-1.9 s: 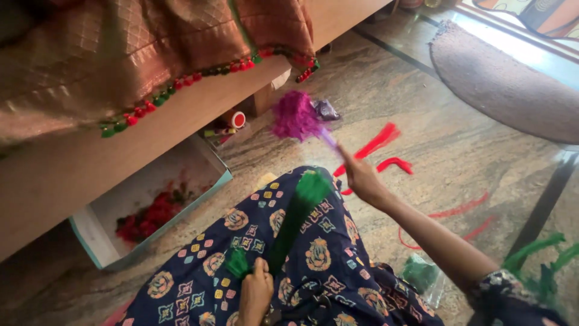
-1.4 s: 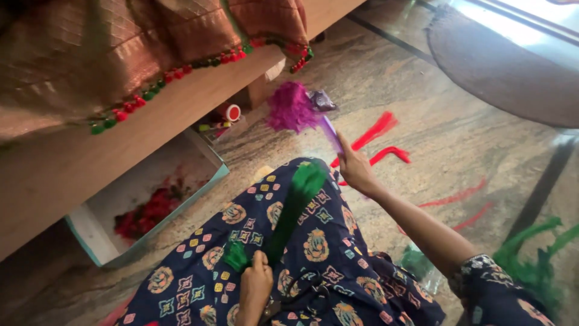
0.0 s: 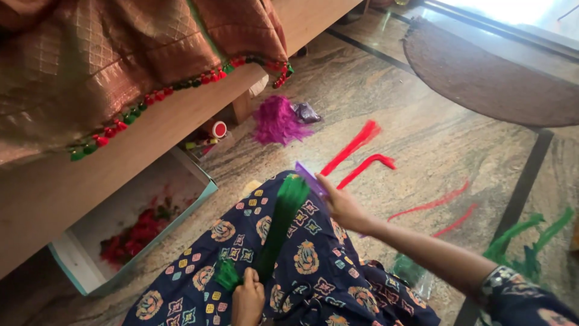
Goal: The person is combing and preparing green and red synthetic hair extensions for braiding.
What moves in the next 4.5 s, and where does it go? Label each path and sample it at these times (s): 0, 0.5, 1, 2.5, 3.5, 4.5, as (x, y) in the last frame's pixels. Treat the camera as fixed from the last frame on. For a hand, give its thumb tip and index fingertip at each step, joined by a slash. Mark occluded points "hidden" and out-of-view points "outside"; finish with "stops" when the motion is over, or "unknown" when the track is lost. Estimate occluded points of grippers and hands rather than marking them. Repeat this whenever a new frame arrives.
green fiber bundle: (274, 239) (277, 234) (270, 244) (275, 234) (271, 250) (222, 255)
purple comb: (322, 192) (310, 234) (311, 209) (335, 179) (349, 185) (308, 271)
left hand: (256, 281)/(256, 275) (254, 280)/(253, 277) (254, 281)/(253, 278) (254, 281)/(254, 278) (247, 291)/(246, 286) (175, 251)/(170, 248)
right hand: (326, 202)/(315, 173) (320, 222)/(302, 216) (317, 200)/(310, 194) (334, 181)/(328, 179) (348, 187)/(346, 186) (260, 256)/(247, 246)

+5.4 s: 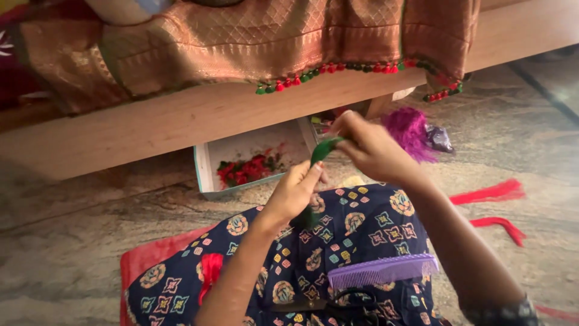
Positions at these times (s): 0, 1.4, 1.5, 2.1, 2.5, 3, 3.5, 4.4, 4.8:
green fiber bundle: (317, 163) (340, 212) (341, 209) (345, 210) (344, 212) (347, 213) (343, 213) (343, 213) (337, 215)
purple comb: (384, 271) (380, 213) (411, 204) (357, 226) (411, 188) (428, 179) (377, 204) (385, 214) (389, 208)
left hand: (322, 165)/(328, 179) (295, 201)/(298, 207) (297, 202)/(300, 208) (298, 210)/(302, 214) (302, 210)/(307, 216) (297, 213)/(303, 220) (300, 209)/(307, 218) (295, 211)/(304, 221) (297, 213)/(305, 223)
right hand: (334, 152)/(332, 146) (400, 216)/(399, 216) (411, 214)/(411, 210) (378, 227)/(367, 213) (399, 199)/(399, 196) (415, 189)/(417, 184) (403, 207)/(390, 191) (400, 221)/(390, 205) (407, 224)/(390, 199)

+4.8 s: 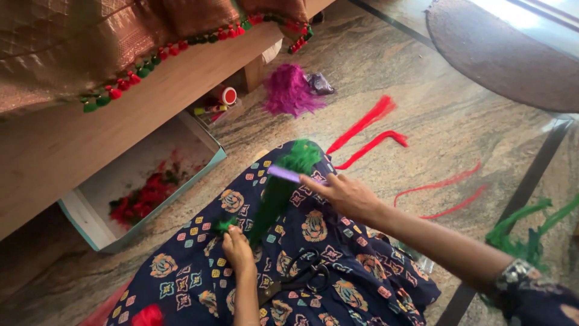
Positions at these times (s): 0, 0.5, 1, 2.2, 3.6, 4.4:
purple comb: (308, 181) (303, 179) (298, 182) (330, 169) (296, 204) (309, 174)
left hand: (230, 226)/(242, 232) (231, 224)/(243, 232) (233, 225)/(244, 231) (245, 231)/(246, 237) (245, 233)/(247, 240) (246, 226)/(248, 231)
right hand: (328, 187)/(305, 172) (326, 183)/(303, 168) (319, 201)/(297, 174) (345, 173)/(328, 150) (317, 207)/(295, 193) (328, 185)/(306, 167)

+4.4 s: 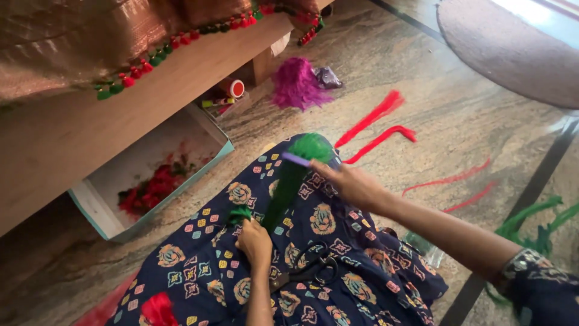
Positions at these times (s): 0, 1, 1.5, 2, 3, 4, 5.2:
purple comb: (318, 168) (335, 153) (347, 155) (307, 179) (322, 168) (343, 168) (334, 155)
right hand: (337, 178)/(315, 160) (344, 166)/(332, 144) (335, 172)/(335, 142) (324, 184)/(298, 164) (336, 174)/(317, 158) (354, 177)/(338, 163) (339, 173)/(334, 163)

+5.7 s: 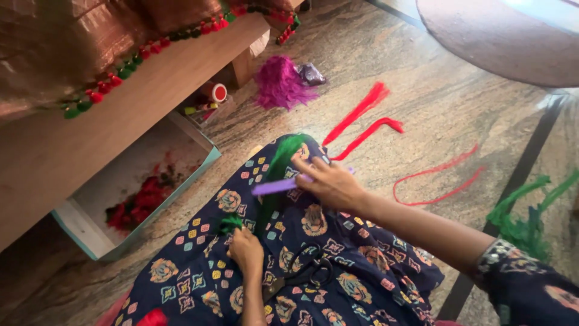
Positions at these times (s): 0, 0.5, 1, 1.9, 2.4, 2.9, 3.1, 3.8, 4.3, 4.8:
green fiber bundle: (269, 201) (270, 201) (268, 201) (271, 203) (268, 204) (266, 213) (263, 219) (266, 218) (265, 217) (266, 226)
purple comb: (300, 182) (292, 160) (309, 127) (322, 142) (303, 168) (362, 186) (354, 198) stops
black scissors: (295, 277) (295, 277) (295, 277) (295, 277) (295, 277) (295, 277) (295, 277) (333, 239) (348, 194) (356, 205)
left hand: (246, 228)/(248, 234) (245, 229)/(247, 235) (242, 229)/(245, 236) (241, 235)/(244, 242) (241, 234)/(243, 242) (224, 245)/(224, 250) (223, 246)/(224, 252) (223, 244)/(223, 248) (223, 245)/(223, 248) (208, 239)/(215, 244)
right hand: (317, 173)/(306, 168) (297, 166)/(289, 162) (311, 144)/(312, 136) (335, 154)/(332, 147) (325, 162)/(313, 159) (365, 192)/(365, 189) (356, 199)/(353, 190) (364, 251)/(366, 230) (363, 209)/(366, 215) (383, 227)/(372, 216)

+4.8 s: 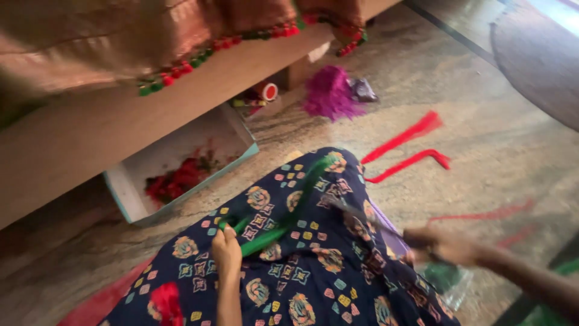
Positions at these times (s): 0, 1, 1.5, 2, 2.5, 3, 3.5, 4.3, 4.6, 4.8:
green fiber bundle: (285, 225) (168, 158) (164, 175) (186, 196) (225, 213) (203, 187) (185, 204) (168, 205) (171, 205) (173, 207)
left hand: (228, 225)/(233, 231) (106, 88)/(124, 115) (136, 97)/(150, 123) (126, 138)/(139, 143) (169, 243)/(173, 239) (197, 204)/(233, 181) (93, 162)/(139, 130) (128, 156)/(158, 119) (128, 149)/(143, 110) (128, 149)/(152, 118)
right hand: (407, 257)/(397, 242) (227, 236)/(219, 228) (246, 157)/(235, 147) (224, 221)/(203, 221) (216, 192)/(216, 210) (206, 185)/(209, 198) (253, 248)/(249, 252) (182, 183)/(186, 179) (184, 180)/(175, 174) (185, 183)/(183, 185)

